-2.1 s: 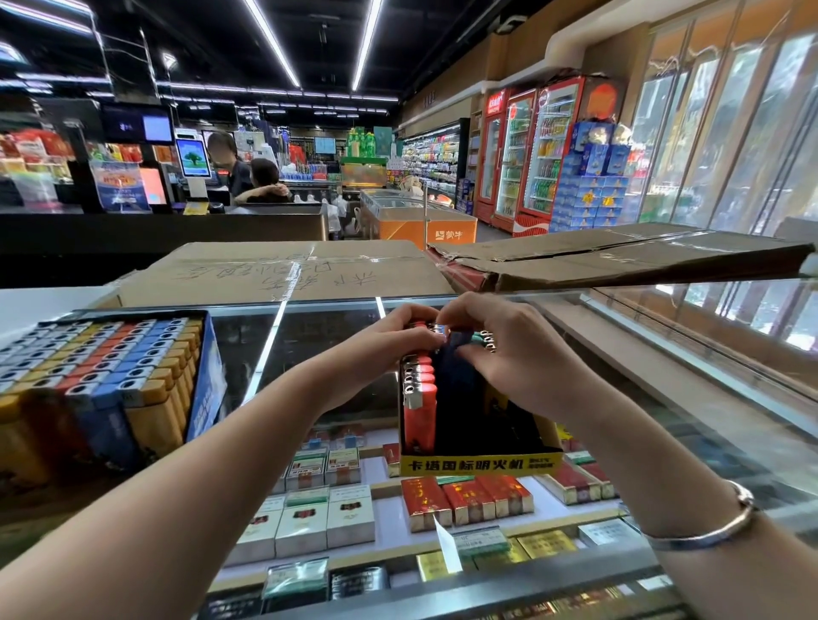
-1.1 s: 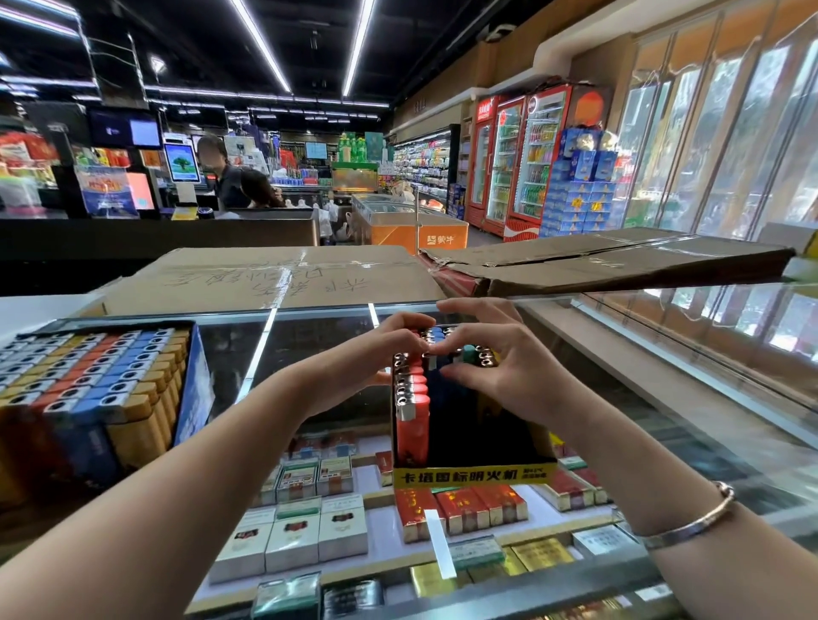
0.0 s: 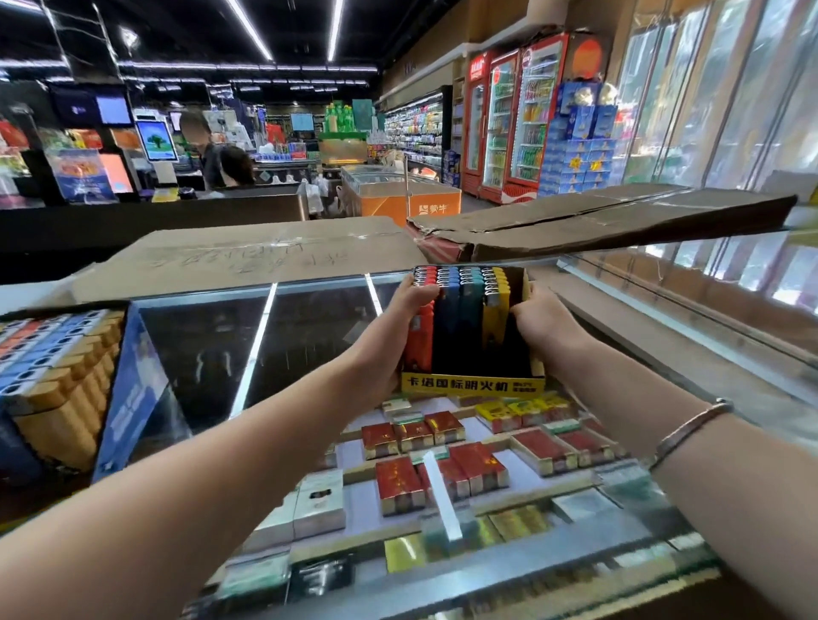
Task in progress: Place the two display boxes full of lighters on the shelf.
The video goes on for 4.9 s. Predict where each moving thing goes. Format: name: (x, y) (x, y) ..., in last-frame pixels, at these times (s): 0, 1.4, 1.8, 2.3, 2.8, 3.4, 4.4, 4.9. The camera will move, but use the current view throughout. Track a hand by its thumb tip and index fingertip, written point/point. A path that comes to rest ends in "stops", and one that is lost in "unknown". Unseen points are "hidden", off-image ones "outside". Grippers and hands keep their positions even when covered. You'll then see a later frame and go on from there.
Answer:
yellow and black display box of lighters: (468, 330) (598, 279) outside outside hidden hidden hidden hidden
left hand: (435, 287)/(446, 279) (581, 259)/(578, 262) outside outside unknown
right hand: (504, 307)/(498, 293) (645, 305)/(628, 277) outside unknown

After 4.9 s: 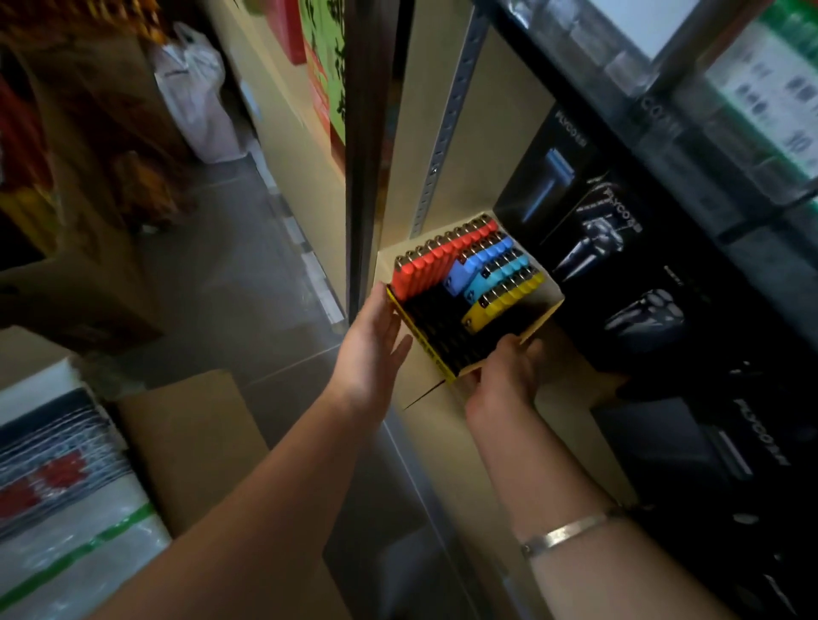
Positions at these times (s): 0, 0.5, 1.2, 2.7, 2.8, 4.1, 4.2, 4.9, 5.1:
yellow and black display box of lighters: (470, 294) (482, 255) stops
left hand: (391, 281)/(404, 283) (396, 270)/(424, 290) outside unknown
right hand: (507, 341)/(520, 333) (492, 313)/(507, 297) outside unknown

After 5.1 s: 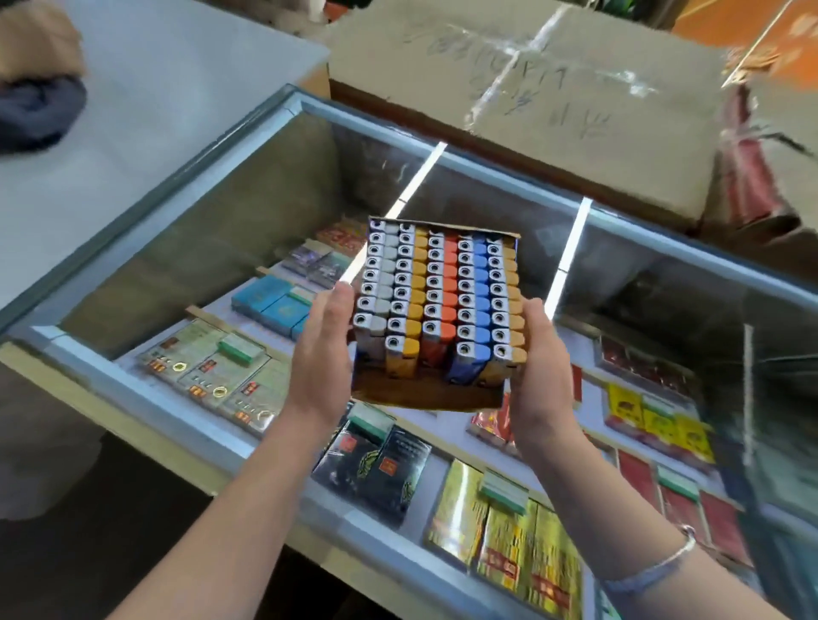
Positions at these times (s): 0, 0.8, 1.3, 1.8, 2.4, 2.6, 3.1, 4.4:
blue and orange display box of lighters: (435, 313) (769, 498) outside outside hidden hidden hidden hidden
left hand: (344, 283)/(376, 286) (739, 485)/(679, 426) outside outside unknown
right hand: (521, 296)/(475, 298) outside/(811, 454) outside outside unknown

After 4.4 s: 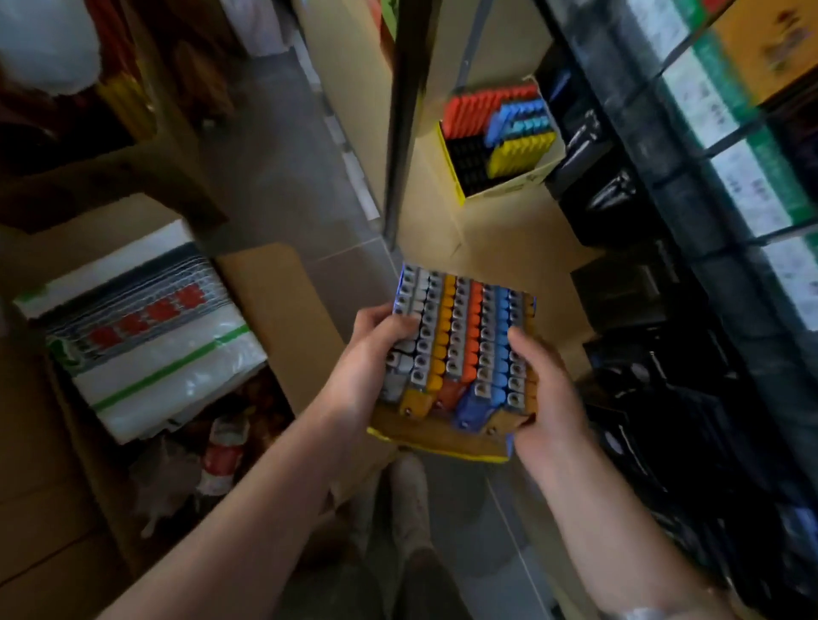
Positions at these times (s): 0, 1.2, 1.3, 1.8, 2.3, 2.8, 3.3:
blue and orange display box of lighters: (456, 360) (525, 257) (530, 250) (541, 219) stops
left hand: (415, 320)/(408, 311) (450, 297)/(447, 267) (464, 286)/(471, 250) (475, 245)/(464, 197) (437, 219)/(466, 175) (461, 201)/(470, 186) (412, 250)/(440, 194)
right hand: (503, 334)/(494, 324) (491, 331)/(523, 297) (474, 325)/(524, 291) (479, 274)/(550, 252) (487, 277)/(562, 252) (482, 269)/(566, 255) (494, 292)/(554, 278)

